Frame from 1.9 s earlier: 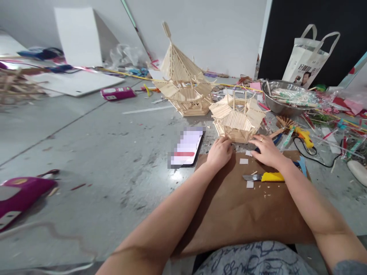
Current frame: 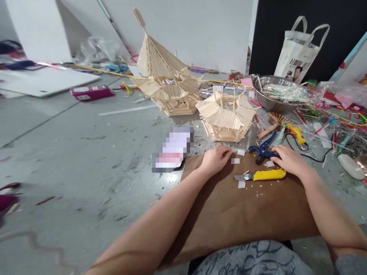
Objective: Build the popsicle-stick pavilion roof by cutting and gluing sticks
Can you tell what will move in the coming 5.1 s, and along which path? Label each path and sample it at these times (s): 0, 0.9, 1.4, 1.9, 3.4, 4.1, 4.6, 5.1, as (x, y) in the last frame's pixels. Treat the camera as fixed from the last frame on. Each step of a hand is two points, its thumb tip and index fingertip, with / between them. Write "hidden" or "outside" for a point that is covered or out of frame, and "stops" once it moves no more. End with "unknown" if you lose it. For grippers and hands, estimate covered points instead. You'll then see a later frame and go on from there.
yellow utility knife: (265, 175) (293, 109) (282, 99) stops
blue cutting pliers: (264, 151) (266, 153) (266, 153) (264, 151) (280, 133) (326, 124) (315, 138) (318, 143)
left hand: (230, 152)/(231, 155) (230, 153)/(231, 156) (230, 153)/(231, 157) (231, 153)/(232, 156) (277, 172)/(278, 158) (261, 169)/(253, 170) (256, 163)/(252, 166) (233, 144)/(231, 134)
right hand: (273, 157)/(273, 155) (291, 114)/(296, 113) (281, 99)/(287, 99) (271, 158)/(273, 155) (285, 143)/(286, 137) (325, 133)/(330, 134) (318, 139)/(320, 140) (260, 134)/(259, 132)

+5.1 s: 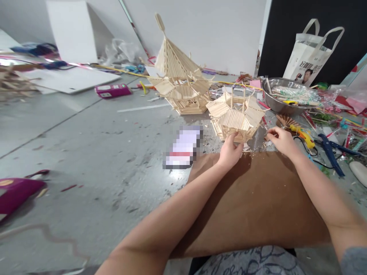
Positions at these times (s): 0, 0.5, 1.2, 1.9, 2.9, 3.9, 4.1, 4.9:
left hand: (241, 144)/(239, 135) (248, 146)/(245, 135) (239, 143)/(243, 144) (240, 145)/(242, 142) (241, 149)/(243, 144) (243, 147)/(241, 148) stops
right hand: (268, 136)/(267, 134) (250, 138)/(247, 135) (246, 139)/(253, 146) unknown

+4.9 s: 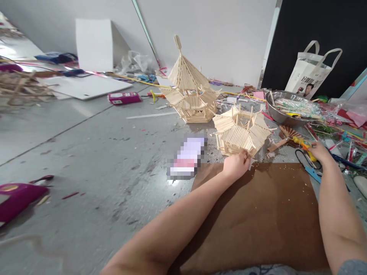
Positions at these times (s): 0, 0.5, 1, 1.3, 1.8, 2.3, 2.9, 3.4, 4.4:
tall stick pavilion with pointed roof: (190, 91) (190, 91) (190, 91) (190, 91) (190, 91) (189, 88) (190, 89) (185, 82) (184, 82)
left hand: (247, 157)/(245, 158) (249, 159)/(246, 158) (249, 160)/(247, 157) (249, 159)/(246, 156) (224, 135)/(221, 144) (185, 106)/(189, 105) (177, 102)/(186, 103) (168, 91)/(184, 87) (172, 93)/(181, 97)
right hand: (307, 149)/(310, 146) (307, 144)/(314, 145) (297, 137)/(297, 135) (273, 144)/(272, 142) (271, 147)/(270, 145) (269, 148)/(268, 146) (268, 150)/(267, 148) (263, 153)/(261, 151) (253, 161)/(251, 155)

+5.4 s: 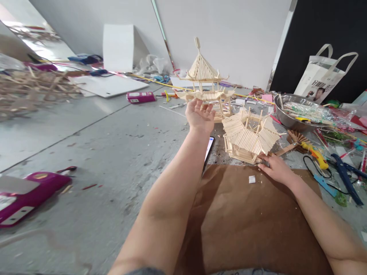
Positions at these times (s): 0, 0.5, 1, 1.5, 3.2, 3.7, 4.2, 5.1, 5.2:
tall stick pavilion with pointed roof: (204, 84) (204, 84) (206, 90) (207, 95) stops
clear plastic bag: hidden hidden hidden hidden (337, 116) (323, 113) (325, 88) (275, 174) (275, 175)
left hand: (194, 99)/(200, 102) (194, 93)/(202, 98) (197, 106)/(200, 108) (199, 113)/(200, 116) (274, 210)/(272, 210) (273, 209)/(272, 210) (273, 207)/(273, 210) (263, 173)/(256, 176) (262, 172)/(252, 178)
right hand: (260, 165)/(257, 157) (261, 165)/(257, 157) (260, 165)/(256, 157) (261, 164)/(258, 158) (312, 119)/(315, 117) (323, 106)/(323, 106) (329, 90)/(335, 89) (278, 161)/(278, 163) (278, 164)/(276, 162)

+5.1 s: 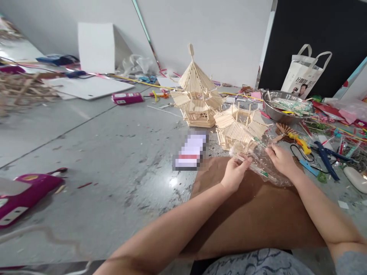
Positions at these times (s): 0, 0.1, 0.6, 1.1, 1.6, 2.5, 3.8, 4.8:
clear plastic bag: (264, 160) (264, 161) (258, 161) (259, 168) (255, 167) (264, 173) (315, 149) (342, 143)
paper-thin wrapped chopstick pair: hidden hidden hidden hidden hidden (235, 150) (238, 140) (242, 191)
chopstick pair in green-printed wrapper: hidden hidden hidden hidden hidden (236, 162) (231, 151) (238, 200)
left hand: (252, 158)/(247, 162) (251, 157)/(243, 164) (248, 153)/(250, 159) (244, 152)/(246, 161) (231, 138)/(237, 148) (214, 130)/(222, 141) (215, 122)/(219, 131) (267, 169)/(260, 177)
right hand: (266, 149)/(267, 152) (266, 152)/(265, 151) (268, 161)/(266, 164) (262, 166)/(267, 172) (257, 185)/(254, 161) (268, 169)/(257, 167) (342, 121)/(335, 127) (272, 154)/(270, 151)

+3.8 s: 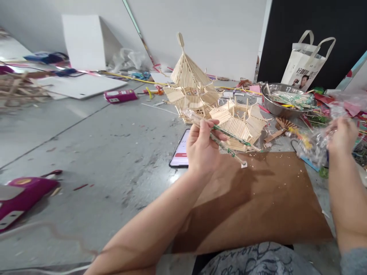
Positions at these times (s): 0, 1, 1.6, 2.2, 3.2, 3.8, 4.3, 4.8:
clear plastic bag: (317, 144) (345, 137) (345, 137) (345, 137) (345, 137) (345, 137) (345, 137) hidden
paper-thin wrapped chopstick pair: (234, 137) (241, 190) (229, 165) (264, 147) (259, 145) (288, 137) (290, 133) (335, 129)
chopstick pair in green-printed wrapper: (227, 149) (237, 199) (242, 190) (247, 181) stops
left hand: (207, 119)/(213, 128) (266, 166)/(259, 174) (262, 174)/(263, 175) (266, 155)/(265, 156) (260, 148)/(258, 155) (262, 151)/(260, 159) (262, 152)/(260, 159) (257, 154)/(256, 160)
right hand: (346, 114)/(338, 121) (272, 150)/(270, 147) (255, 150)/(254, 151) (269, 153)/(262, 144) (262, 144)/(259, 147) (317, 118)/(313, 124) (295, 126)/(287, 131) (354, 116)/(338, 124)

